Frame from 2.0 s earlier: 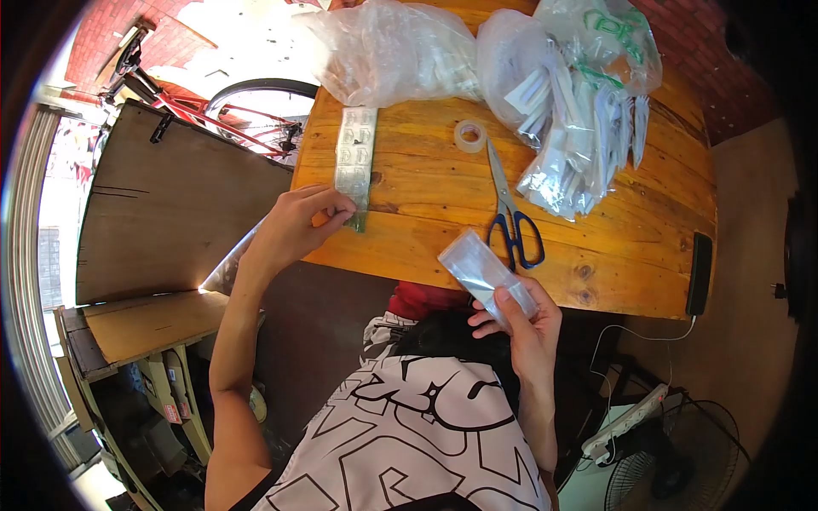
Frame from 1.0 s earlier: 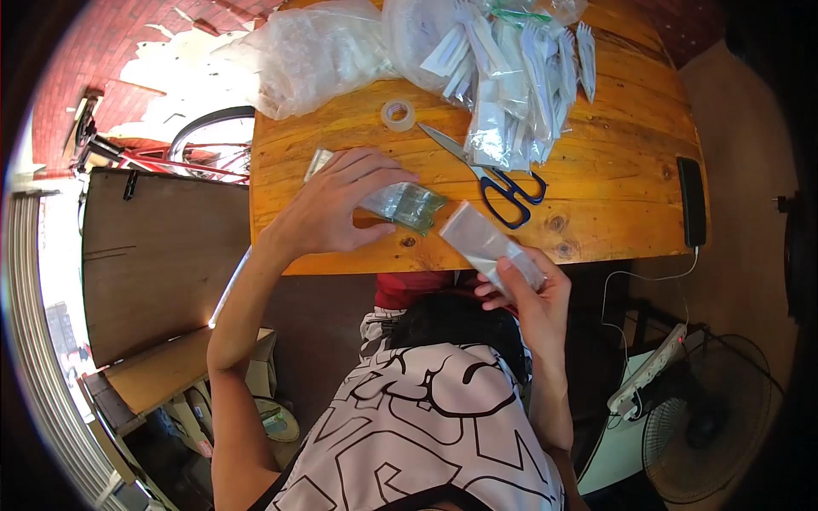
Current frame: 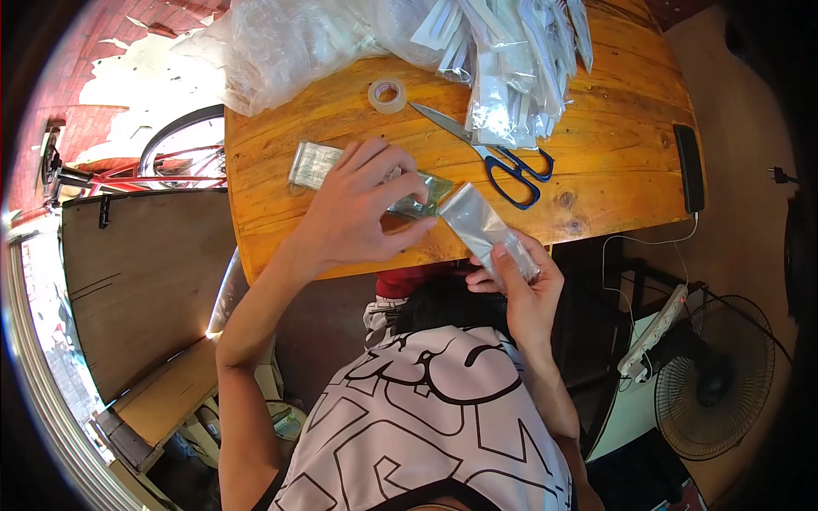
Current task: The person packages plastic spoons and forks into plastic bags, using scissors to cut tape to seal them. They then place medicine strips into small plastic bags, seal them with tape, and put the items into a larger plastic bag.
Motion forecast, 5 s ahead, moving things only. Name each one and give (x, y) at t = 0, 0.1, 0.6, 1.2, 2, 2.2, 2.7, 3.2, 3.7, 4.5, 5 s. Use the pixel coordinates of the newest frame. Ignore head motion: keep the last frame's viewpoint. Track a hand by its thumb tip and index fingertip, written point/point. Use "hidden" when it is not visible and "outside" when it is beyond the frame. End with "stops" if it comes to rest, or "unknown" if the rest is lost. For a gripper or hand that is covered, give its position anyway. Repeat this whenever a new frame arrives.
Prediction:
long labelled plastic packet with green end: (371, 180) (370, 181) (368, 177) (375, 181) (376, 184) (377, 184) (380, 196) (377, 196) (387, 197) (413, 215) (436, 228)
folded stack of small clear bags: (487, 234) (485, 232) (482, 232) (475, 246) (474, 250) (476, 242) (438, 225) (431, 220) (424, 214) hidden hidden
left hand: (421, 221)/(414, 200) (429, 219)/(415, 204) (424, 218)/(415, 214) (420, 226)/(416, 219) (422, 230)/(419, 224) (421, 232)/(416, 226) (424, 245)/(417, 239) (424, 247)/(418, 240) (427, 250)/(422, 241) (474, 274)/(469, 267) (485, 296)/(484, 288)
right hand: (500, 247)/(494, 230) (497, 247)/(491, 229) (494, 247)/(488, 228) (489, 261)/(476, 242) (483, 258)/(471, 247) (487, 244)/(470, 231) (448, 237)/(446, 222) (463, 240)/(462, 242) (459, 237)/(456, 240) (466, 231)/(465, 234) (482, 240)/(472, 226)

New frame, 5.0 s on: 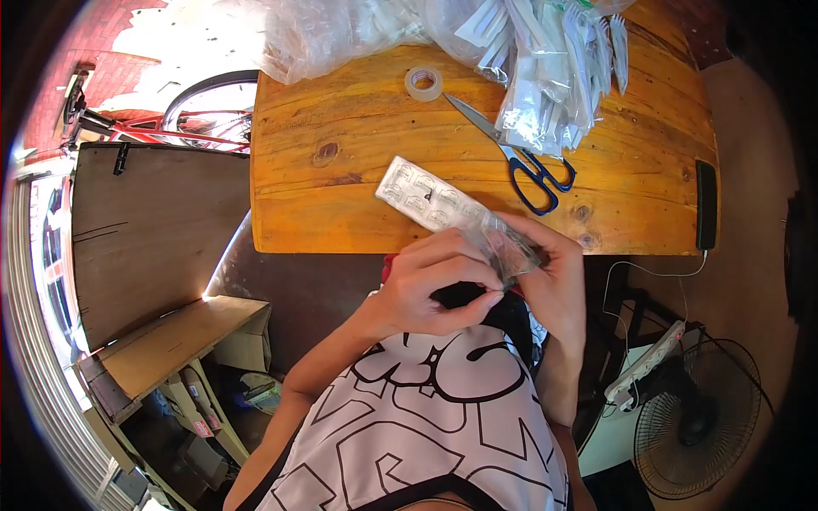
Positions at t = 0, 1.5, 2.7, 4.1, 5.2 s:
long labelled plastic packet with green end: (454, 217) (462, 247) (378, 161) (344, 142) (344, 142)
blue-handled scissors: (511, 156) (511, 156) (509, 156) (495, 171) (495, 173)
roll of clear tape: (423, 83) (423, 83) (423, 83) (324, 51) (396, 73)
left hand: (492, 292)/(493, 283) (460, 249)/(458, 208) (392, 184)/(388, 131) (351, 51)/(323, 31) (406, 69)/(406, 28)
right hand: (496, 237)/(488, 222) (475, 257)/(486, 223) (558, 197)/(571, 183) (538, 219)/(545, 198) (538, 214)/(548, 195)

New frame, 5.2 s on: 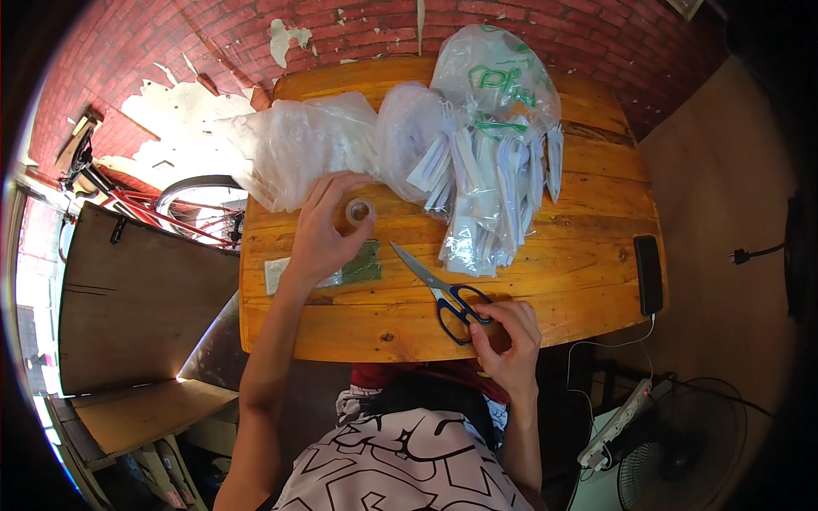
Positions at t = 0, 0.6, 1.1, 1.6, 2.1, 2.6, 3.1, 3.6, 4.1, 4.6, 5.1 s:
translucent plastic bag of forks: (412, 138) (412, 138) (418, 139) (411, 144) (428, 150) (430, 127) (421, 144) (395, 145) (391, 150) (419, 174) (414, 187)
pile of wrapped plastic cutlery: (492, 195) (510, 208) (542, 211) (553, 192) (551, 191) (566, 211) stops
single wrapped cutlery packet: hidden hidden hidden hidden hidden hidden hidden (448, 228) (487, 286) (514, 320) (521, 306)
left hand: (368, 213)/(368, 179) (515, 230)/(517, 178) (441, 203)/(461, 177) (400, 211)/(416, 209) (377, 196)/(384, 190) (383, 124)/(387, 110) (305, 146)/(316, 134) (285, 135)/(298, 119) (399, 259)/(385, 204) (471, 283)/(481, 276) (473, 308)/(475, 298)
right hand: (475, 325)/(482, 310) (532, 301)/(546, 282) (521, 273)/(547, 245) (493, 227)/(500, 202) (467, 215)/(492, 197) (477, 139)/(481, 143) (551, 119)/(542, 114) (452, 245)/(460, 197) (473, 301)/(469, 282) (489, 326)/(489, 309) (492, 311)/(487, 307)

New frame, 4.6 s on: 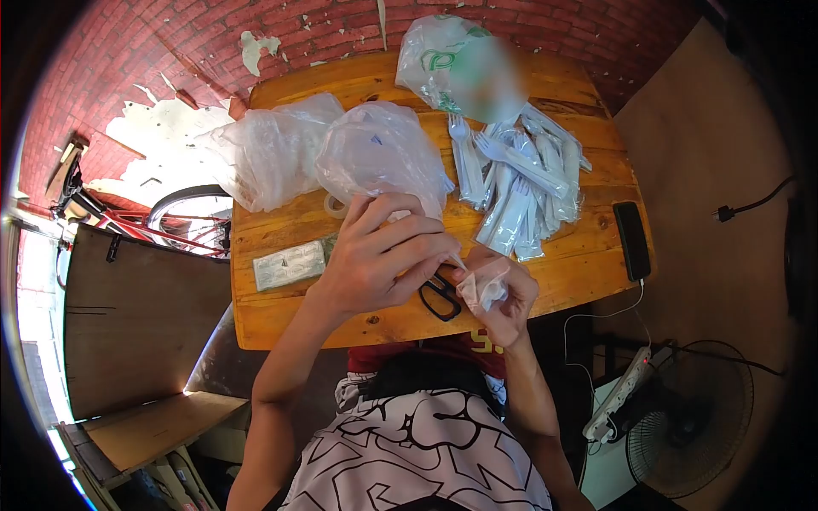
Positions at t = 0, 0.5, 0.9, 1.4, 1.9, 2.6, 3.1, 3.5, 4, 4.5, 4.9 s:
translucent plastic bag of forks: (383, 160) (378, 171) (378, 176) (382, 173) (387, 169) (373, 177) stops
single wrapped cutlery packet: (486, 287) (491, 273) (489, 274) (537, 270) (532, 275) (487, 294) (475, 286) (480, 283) (479, 281) (489, 265) (485, 267)
left hand: (439, 255)/(447, 245) (442, 278)/(442, 266) (444, 282)/(443, 275) (412, 262)/(409, 262) (425, 264)/(430, 244) (486, 252)/(511, 232) (476, 255)/(489, 244) (485, 253)/(491, 241) (476, 245)/(481, 232) (468, 235)/(464, 213) (474, 255)/(473, 233)
right hand: (462, 295)/(460, 278) (462, 279)/(458, 276) (463, 269)/(456, 273) (591, 228)/(542, 244) (603, 249)/(525, 244) (557, 226)/(465, 216) (528, 215)/(461, 237) (539, 217)/(469, 224) (518, 228)/(461, 213) (501, 240)/(470, 236) (515, 231)/(459, 241)

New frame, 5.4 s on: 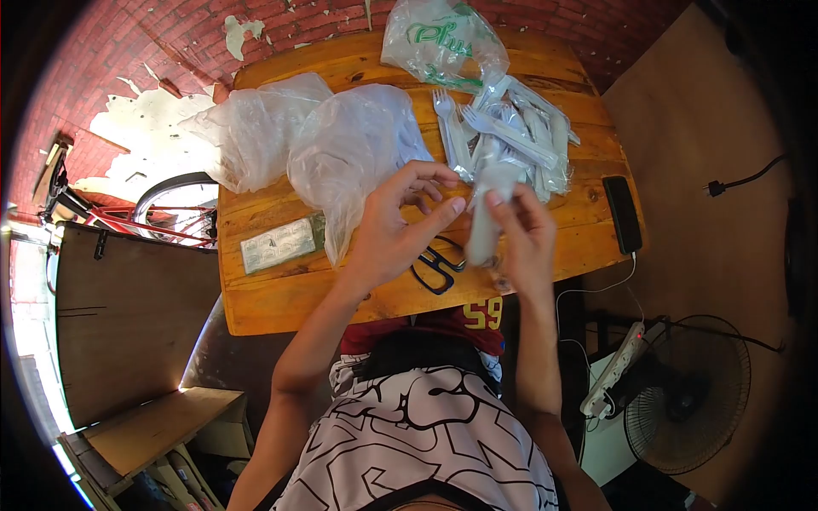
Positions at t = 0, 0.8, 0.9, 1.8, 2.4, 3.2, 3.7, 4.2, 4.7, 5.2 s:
translucent plastic bag of forks: (357, 153) (357, 153) (359, 151) (360, 155) (377, 154) (398, 119) (405, 120) (394, 130) (379, 147) (392, 181)
left hand: (454, 202)/(453, 188) (282, 214)/(271, 197) (301, 199)/(284, 168) (337, 217)/(321, 183) (371, 203)/(366, 175) (293, 148)/(281, 106) (416, 155)/(403, 111) (380, 143)/(382, 133) (389, 153)/(393, 132) (410, 157)/(412, 149)
right hand: (489, 197)/(481, 187) (565, 203)/(552, 191) (545, 214)/(532, 206) (390, 217)/(394, 183) (378, 258)/(358, 253) (375, 134)/(373, 107) (397, 106)/(377, 93) (381, 158)/(377, 104) (352, 149)/(347, 139) (425, 54)/(409, 98)

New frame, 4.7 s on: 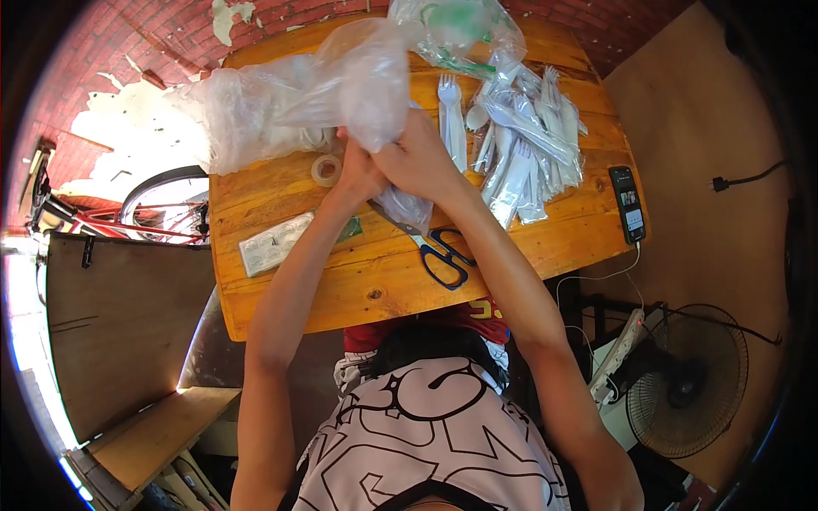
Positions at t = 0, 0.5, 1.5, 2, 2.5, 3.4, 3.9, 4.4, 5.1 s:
translucent plastic bag of forks: (383, 134) (399, 171) (416, 180) (433, 169) (437, 170) (443, 174) (428, 176) stops
left hand: (395, 141)/(398, 118) (420, 145)/(422, 137) (435, 163)/(440, 129) (407, 125)/(423, 95) (404, 147)/(439, 120) (409, 167)/(413, 160) (410, 161)/(412, 152) (428, 146)/(433, 138) (434, 151)/(440, 137)
right hand: (361, 137)/(355, 127) (458, 36)/(437, 83) (439, 142)/(438, 121) (439, 110)/(435, 103) (436, 122)/(426, 103) (431, 141)/(428, 126) (425, 179)/(428, 147) (436, 161)/(444, 140) (460, 171)/(446, 137)

